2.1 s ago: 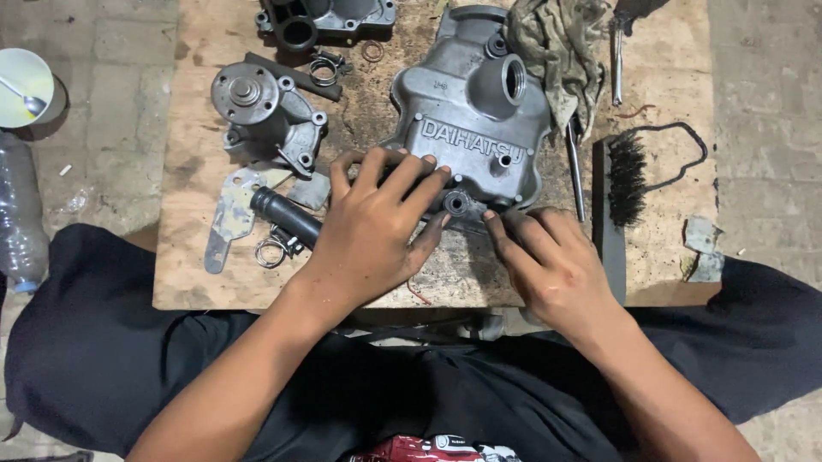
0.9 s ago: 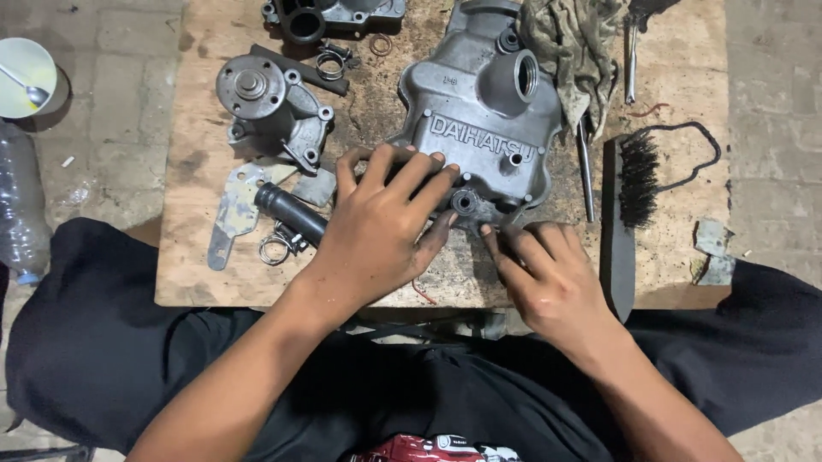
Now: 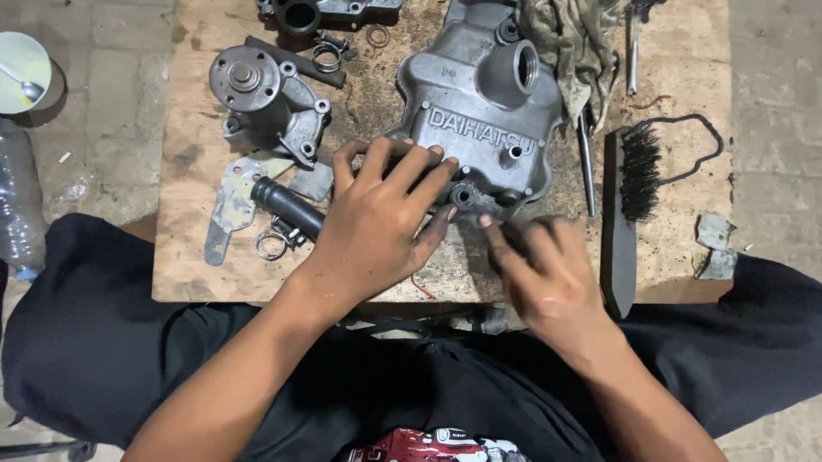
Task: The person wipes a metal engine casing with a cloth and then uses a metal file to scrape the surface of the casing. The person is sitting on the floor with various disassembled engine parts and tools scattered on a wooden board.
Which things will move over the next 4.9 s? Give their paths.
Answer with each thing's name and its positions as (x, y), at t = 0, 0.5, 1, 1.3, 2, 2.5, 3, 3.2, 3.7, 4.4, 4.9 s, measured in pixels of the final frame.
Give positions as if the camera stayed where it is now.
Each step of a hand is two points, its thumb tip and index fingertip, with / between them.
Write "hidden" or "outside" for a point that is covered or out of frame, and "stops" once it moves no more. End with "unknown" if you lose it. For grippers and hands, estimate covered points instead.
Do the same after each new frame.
flat metal scraper blade: hidden hidden (512, 213) (509, 219) (501, 230) (504, 218) (511, 213) (507, 218) (498, 229) (549, 231) (508, 231)
right hand: (499, 245)/(489, 225) (504, 262)/(485, 226) (505, 238)/(498, 213) (504, 246)/(494, 215) (510, 235)/(500, 207) (509, 243)/(497, 213) (510, 241)/(497, 210) (502, 240)/(498, 207) (503, 241)/(499, 208) (561, 225)/(566, 207) (514, 234)/(514, 225)

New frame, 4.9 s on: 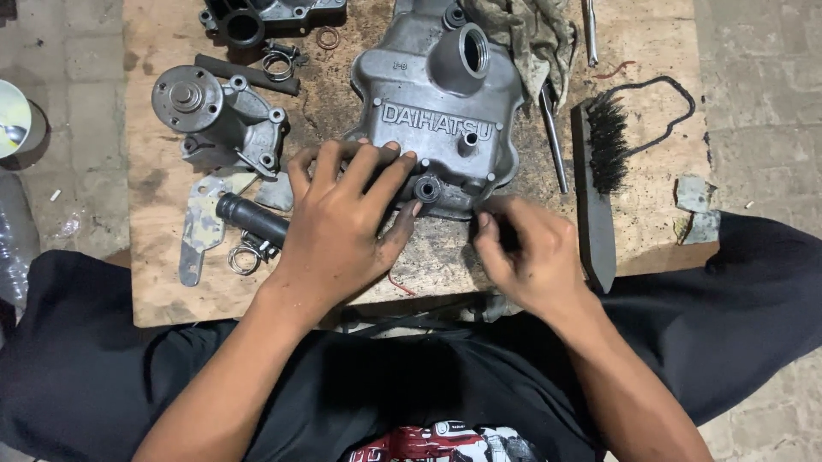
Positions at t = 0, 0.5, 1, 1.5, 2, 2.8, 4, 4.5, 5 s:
flat metal scraper blade: (477, 223) (478, 221) (466, 224) (482, 233) (494, 245) (486, 252) (468, 248) (479, 246) (465, 251)
left hand: (409, 206)/(408, 153) (409, 208)/(408, 154) (411, 208)/(409, 153) (409, 207)/(407, 153) (408, 206)/(407, 154) (409, 209)/(407, 156) (427, 225)/(420, 181) (446, 266)/(451, 273) (430, 257)/(440, 254)
right hand: (483, 226)/(481, 217) (486, 218)/(488, 207) (475, 224)/(475, 215) (483, 212)/(490, 223) (493, 211)/(494, 222) (479, 218)/(483, 231) (483, 216)/(491, 230) (501, 215)/(505, 233) (495, 251)/(493, 230)

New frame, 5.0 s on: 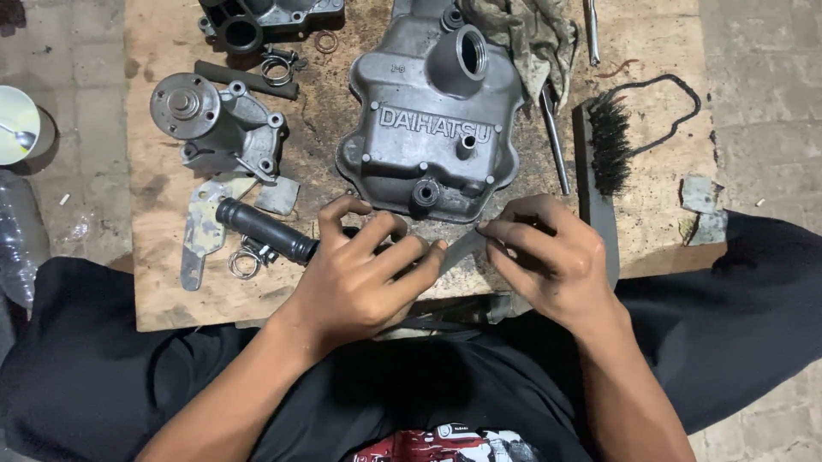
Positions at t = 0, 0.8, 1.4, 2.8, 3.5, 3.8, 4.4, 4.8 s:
flat metal scraper blade: (460, 249) (444, 225) (440, 225) (424, 215) (436, 223) (441, 219) (457, 222) (453, 228)
left hand: (425, 256)/(435, 253) (412, 240)/(414, 235) (407, 244)/(407, 237) (386, 223)/(385, 209) (396, 236)/(400, 224) (403, 237)/(405, 225) (426, 255)/(425, 255) (424, 258)/(424, 253)
right hand: (492, 249)/(488, 228) (485, 227)/(474, 214) (479, 234)/(470, 219) (464, 230)/(455, 205) (482, 238)/(468, 216) (485, 229)/(472, 212) (491, 221)/(480, 203) (488, 231)/(476, 208)

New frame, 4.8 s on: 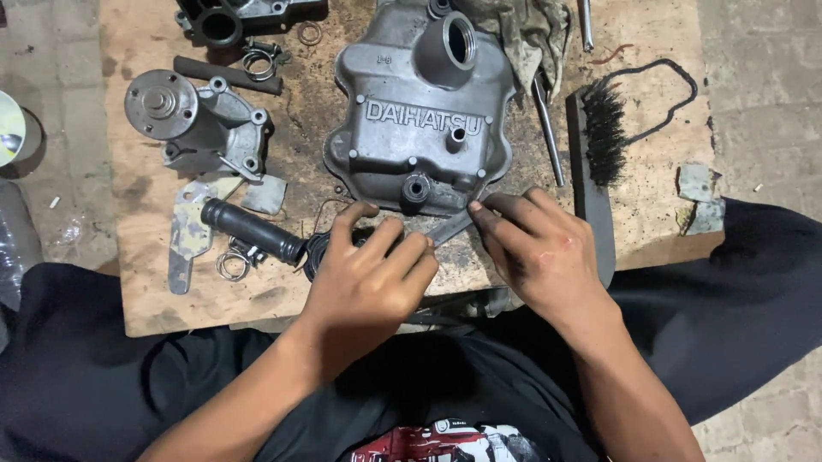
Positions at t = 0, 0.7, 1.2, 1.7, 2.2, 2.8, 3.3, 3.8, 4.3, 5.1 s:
flat metal scraper blade: (451, 227) (441, 226) (452, 224) (453, 226) (461, 225) (463, 219) (462, 222) (460, 224) (516, 238) (488, 240)
left hand: (421, 259)/(421, 255) (405, 250)/(409, 241) (417, 258)/(423, 251) (420, 254)/(426, 245) (431, 263)/(433, 257) (444, 261)/(442, 259) (442, 260)/(442, 253) (440, 262)/(441, 260) (487, 289)/(496, 271) (420, 202)/(401, 123)
right hand: (487, 230)/(475, 206) (476, 239)/(470, 211) (484, 231)/(480, 206) (485, 234)/(479, 210) (487, 235)/(483, 211) (490, 221)/(482, 198) (492, 223)/(483, 201) (491, 224)/(482, 202) (528, 234)/(525, 233) (490, 225)/(490, 244)

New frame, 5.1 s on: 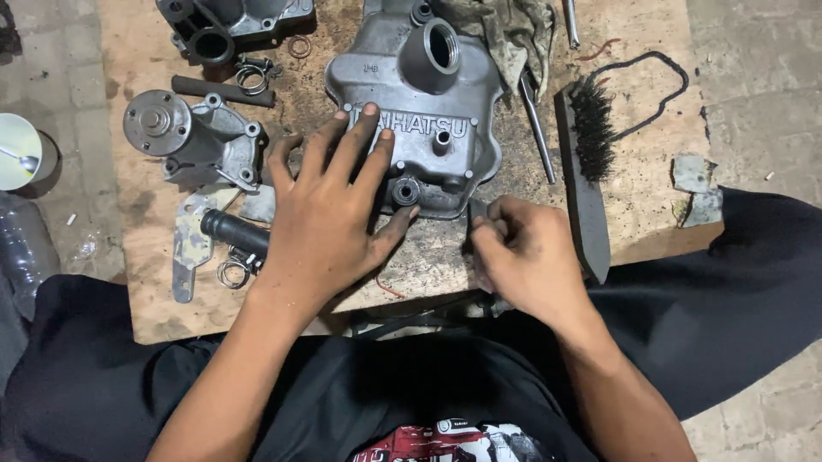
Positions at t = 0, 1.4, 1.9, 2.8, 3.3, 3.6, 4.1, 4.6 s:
flat metal scraper blade: (479, 241) (483, 217) hidden hidden (495, 149) (498, 150) (502, 156) (496, 161)
left hand: (409, 207)/(385, 132) (404, 206)/(380, 134) (409, 205)/(381, 132) (393, 212)/(394, 137) (385, 201)/(392, 136) stops
right hand: (481, 227)/(481, 246) (495, 218)/(498, 218) (483, 211)/(486, 205) (501, 188)/(491, 186) (479, 205)/(485, 199) (473, 207)/(480, 202) (475, 213)/(478, 205) (477, 205)/(479, 199)

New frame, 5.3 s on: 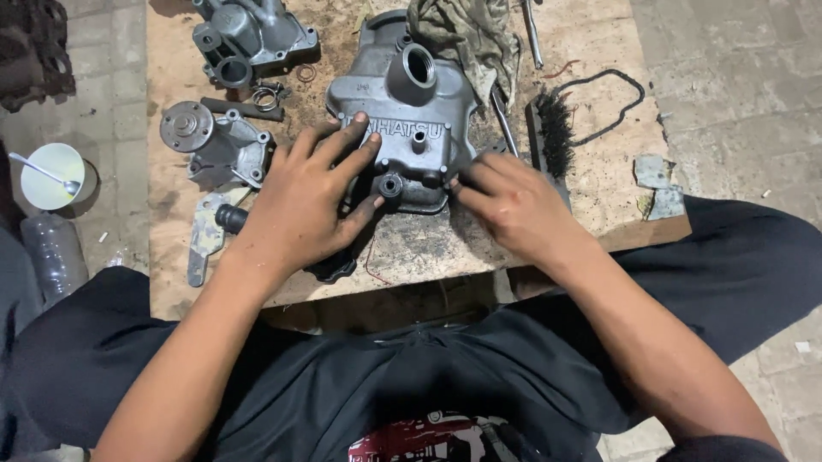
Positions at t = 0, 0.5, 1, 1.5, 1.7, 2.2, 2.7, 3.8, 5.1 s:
flat metal scraper blade: (467, 164) (464, 164) (457, 167) hidden hidden hidden hidden (475, 321) (482, 297)
right hand: (456, 198)/(460, 199) (460, 200)/(462, 199) (449, 202)/(437, 197) (423, 199)/(426, 197) (422, 194)/(430, 193) (426, 195)/(432, 198) (426, 201)/(432, 203) (476, 307)/(483, 301) (480, 317)/(477, 295)

